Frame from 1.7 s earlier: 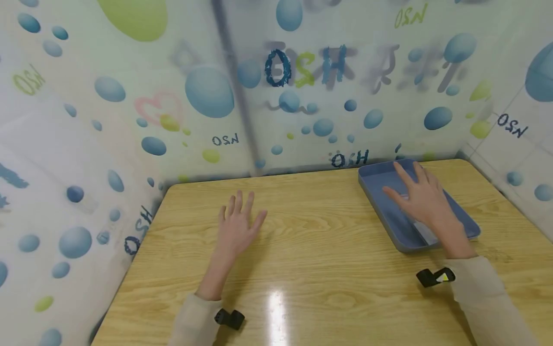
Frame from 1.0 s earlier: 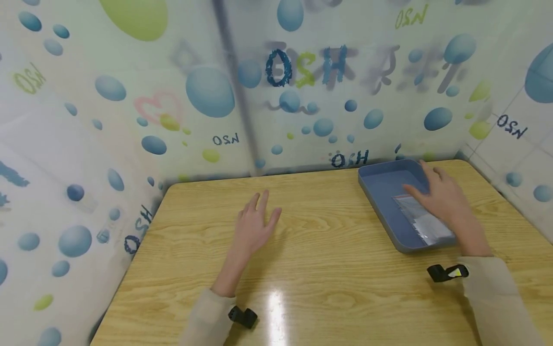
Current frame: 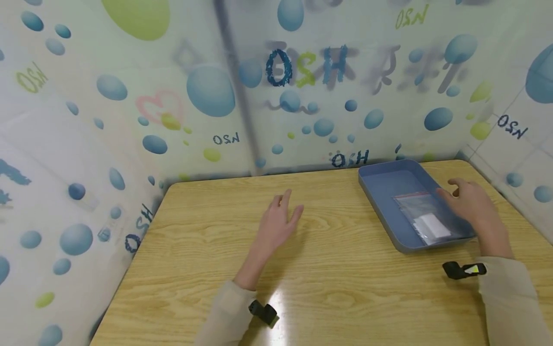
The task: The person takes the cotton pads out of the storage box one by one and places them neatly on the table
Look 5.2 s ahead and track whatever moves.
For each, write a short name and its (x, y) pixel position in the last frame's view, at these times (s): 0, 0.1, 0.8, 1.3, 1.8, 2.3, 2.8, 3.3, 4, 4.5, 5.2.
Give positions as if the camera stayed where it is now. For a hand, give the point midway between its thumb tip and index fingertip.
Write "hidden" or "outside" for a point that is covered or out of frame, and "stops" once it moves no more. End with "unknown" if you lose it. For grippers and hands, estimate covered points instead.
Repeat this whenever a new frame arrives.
blue plastic storage tray: (415, 205) (415, 205) (415, 205) (415, 205) (412, 204) (394, 200) (383, 199) (375, 199) (370, 199) stops
clear zip bag with cotton pad: (425, 217) (425, 217) (425, 217) (425, 217) (425, 217) (425, 217) (425, 217) (425, 217) (425, 217) (425, 217) (373, 208)
left hand: (291, 197) (293, 197) (307, 198) (314, 198) (321, 198) (326, 199) (335, 198) (346, 199) (358, 203) (359, 204) (367, 206)
right hand: (442, 186) (443, 187) (446, 197) (446, 197) (442, 197) (423, 194) (410, 194) (401, 194) (396, 194) stops

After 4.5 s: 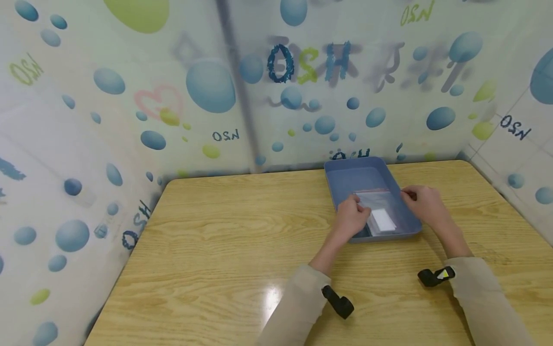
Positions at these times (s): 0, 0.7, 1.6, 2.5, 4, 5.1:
clear zip bag with cotton pad: (378, 212) (378, 211) (377, 211) (375, 207) (355, 201) (339, 196)
left hand: (360, 203) (367, 205) (366, 207) (365, 201) (342, 192) (322, 185)

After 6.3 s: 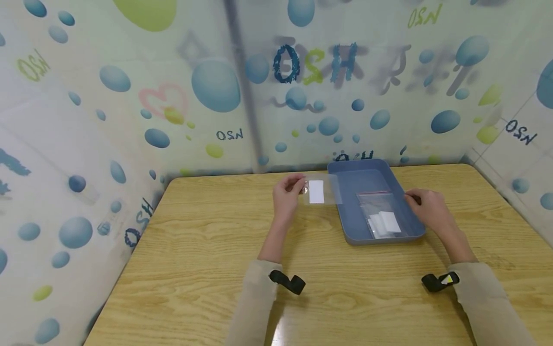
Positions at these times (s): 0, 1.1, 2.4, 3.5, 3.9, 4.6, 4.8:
clear zip bag with cotton pad: (321, 189) (314, 199) (309, 198) stops
left hand: (300, 178) (296, 189) (291, 195) (287, 192) (291, 189) (304, 184) (309, 184)

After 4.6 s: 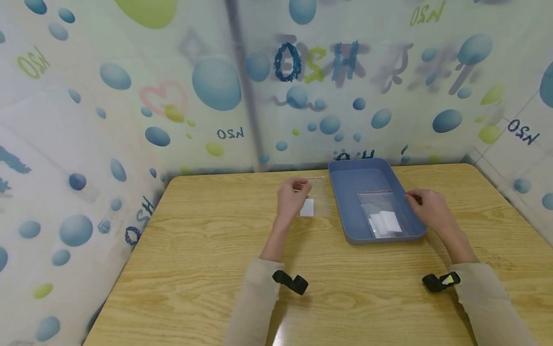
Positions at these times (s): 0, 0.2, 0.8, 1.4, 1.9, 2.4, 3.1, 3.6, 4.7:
left hand: (305, 183) (310, 183) (326, 187) (340, 192) (351, 198) (358, 202) (363, 205) (364, 205) (372, 207)

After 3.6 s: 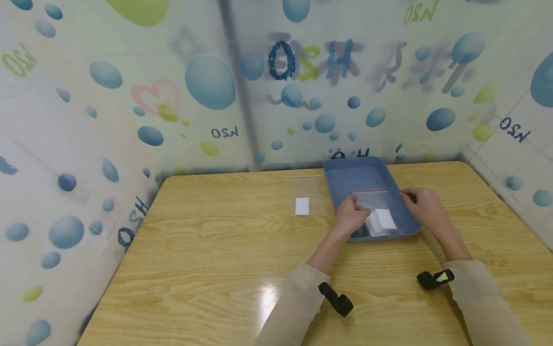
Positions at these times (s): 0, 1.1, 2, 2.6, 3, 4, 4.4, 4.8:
clear zip bag with cotton pad: (376, 212) (377, 212) (377, 206) (376, 202) (377, 207) (367, 205) (356, 202) (345, 200)
left hand: (359, 203) (367, 205) (366, 201) (368, 197) (369, 194) (353, 188) (343, 186) (332, 184)

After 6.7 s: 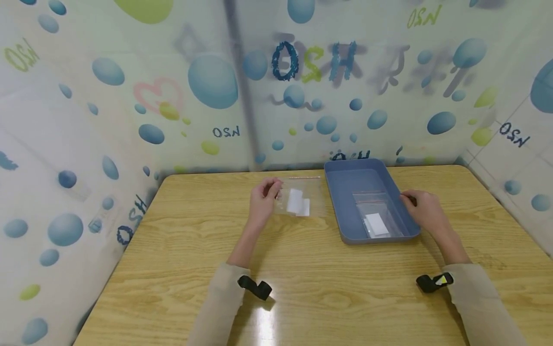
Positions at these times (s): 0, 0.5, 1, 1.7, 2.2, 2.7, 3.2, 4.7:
clear zip bag with cotton pad: (291, 197) (281, 198) (274, 199) (268, 198) (268, 199) (271, 198) stops
left hand: (277, 183) (268, 184) (260, 185) (251, 189) (250, 194) (252, 193) (252, 193) (254, 186)

